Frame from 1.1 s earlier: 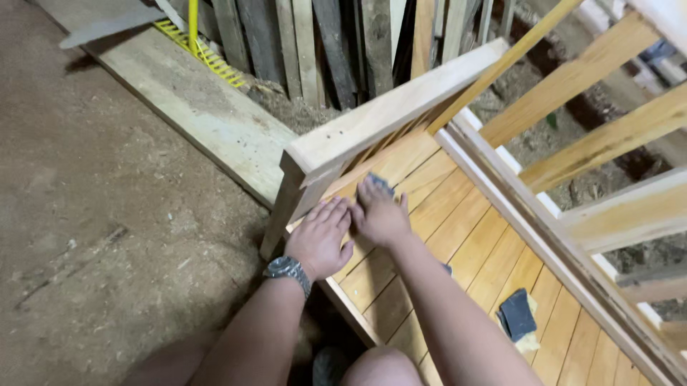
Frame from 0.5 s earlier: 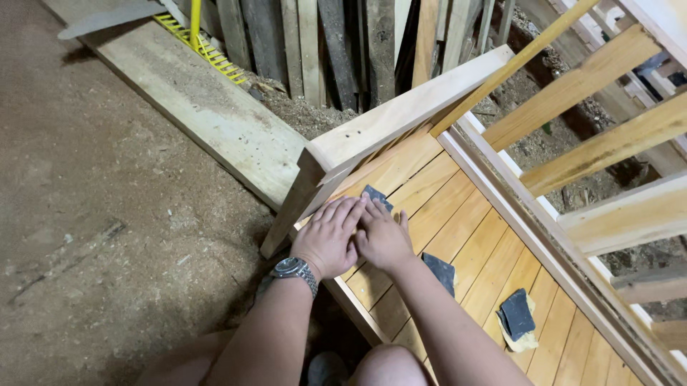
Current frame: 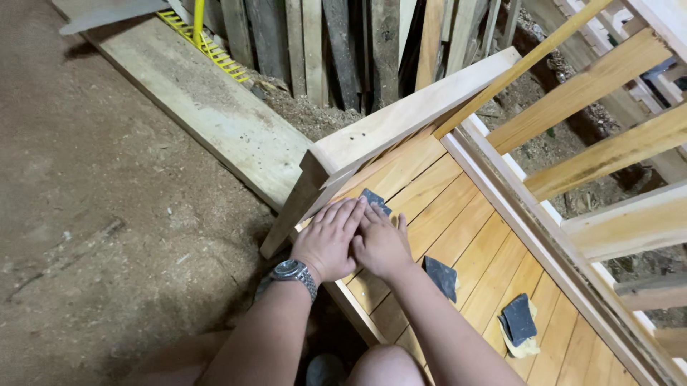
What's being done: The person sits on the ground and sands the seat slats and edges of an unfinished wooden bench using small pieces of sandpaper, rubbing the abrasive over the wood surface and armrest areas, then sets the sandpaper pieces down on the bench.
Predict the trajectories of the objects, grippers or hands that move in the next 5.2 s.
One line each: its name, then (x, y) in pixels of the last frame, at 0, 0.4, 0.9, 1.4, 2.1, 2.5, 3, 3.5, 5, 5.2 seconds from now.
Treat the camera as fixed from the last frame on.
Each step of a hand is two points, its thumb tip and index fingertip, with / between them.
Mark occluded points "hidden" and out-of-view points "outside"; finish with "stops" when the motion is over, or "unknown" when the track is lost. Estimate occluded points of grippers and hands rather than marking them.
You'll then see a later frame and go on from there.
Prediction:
small dark gray sandpaper piece: (374, 203) (371, 190) (373, 192) (375, 189) (378, 200) (374, 184) (390, 187) (386, 202) (410, 241) (412, 258)
right hand: (357, 237)/(357, 205) (348, 218)/(354, 188) (346, 216)/(354, 190) (353, 207)/(360, 185) (364, 225)/(370, 194) (368, 198)/(371, 181) (396, 178)/(407, 181) (380, 219)/(377, 204) (427, 230)/(422, 226) (435, 255)/(429, 254)

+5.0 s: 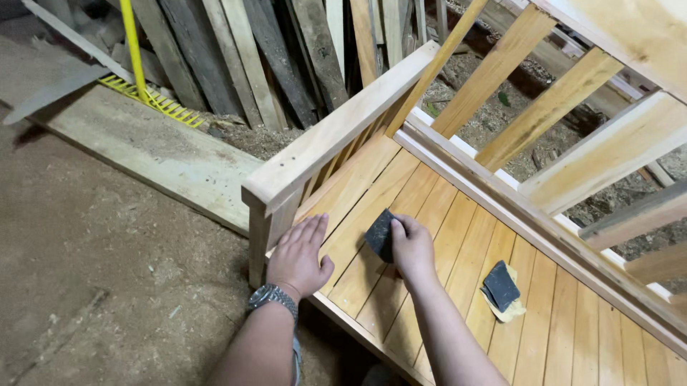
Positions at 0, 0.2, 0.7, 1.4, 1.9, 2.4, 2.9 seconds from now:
small dark gray sandpaper piece: (381, 235) (386, 251) (368, 251) (356, 255) (336, 238) (338, 221) (324, 240)
left hand: (325, 256)/(321, 214) (323, 253)/(321, 212) (324, 252)/(320, 214) (335, 245)/(324, 222) (335, 249)/(342, 237) (340, 237)/(343, 224) (329, 261)/(341, 248)
right hand: (393, 220)/(389, 218) (405, 242)/(400, 242) (384, 245)/(383, 241) (375, 244)/(371, 241) (395, 265)/(408, 242) stops

